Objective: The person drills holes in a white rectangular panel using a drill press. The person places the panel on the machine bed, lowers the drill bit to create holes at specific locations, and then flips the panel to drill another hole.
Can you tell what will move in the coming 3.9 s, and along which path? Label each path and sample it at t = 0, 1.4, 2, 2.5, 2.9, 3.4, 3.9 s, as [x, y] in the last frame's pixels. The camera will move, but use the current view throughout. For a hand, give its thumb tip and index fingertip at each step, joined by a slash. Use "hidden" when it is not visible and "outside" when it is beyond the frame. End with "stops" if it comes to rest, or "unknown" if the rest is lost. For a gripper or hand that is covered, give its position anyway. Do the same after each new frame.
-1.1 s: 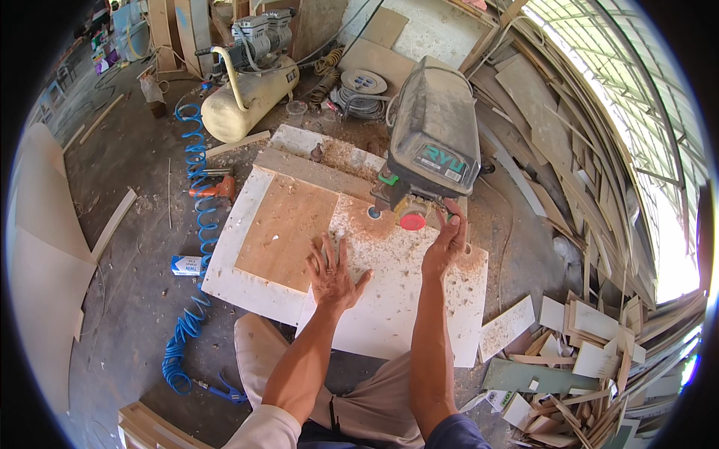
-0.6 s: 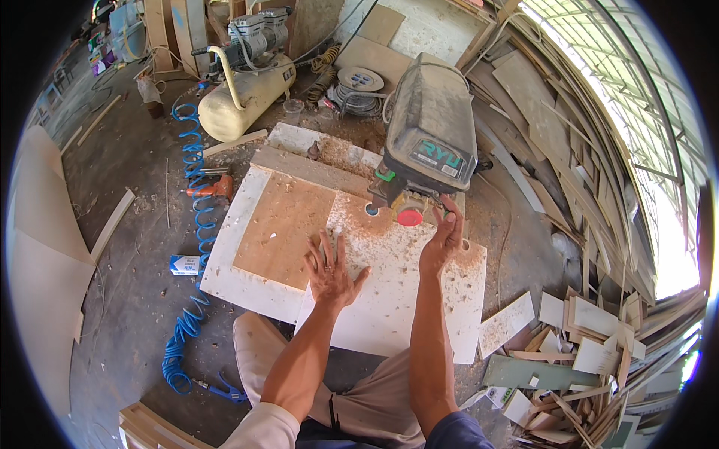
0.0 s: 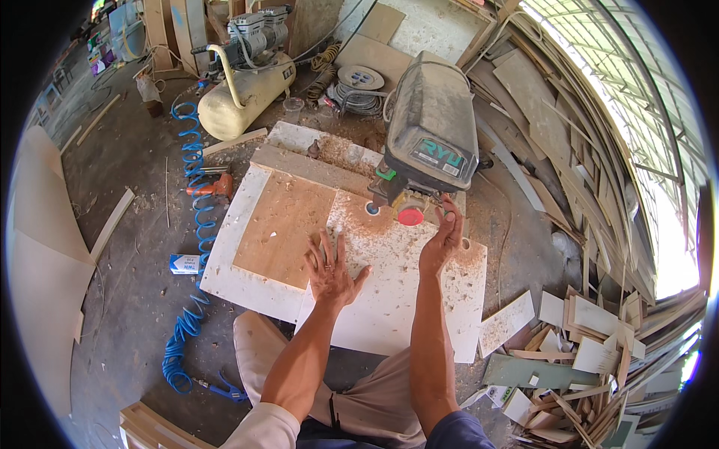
drill press feed handle with green knobs: [447, 208] [444, 208] [444, 209] [449, 210] [452, 213] [468, 203] [471, 166]
right hand: [452, 214]/[443, 202] [449, 216]/[439, 208] [448, 217]/[437, 210] [451, 217]/[441, 209] [450, 220]/[440, 212] [464, 203]/[458, 194] [441, 148]/[436, 145]

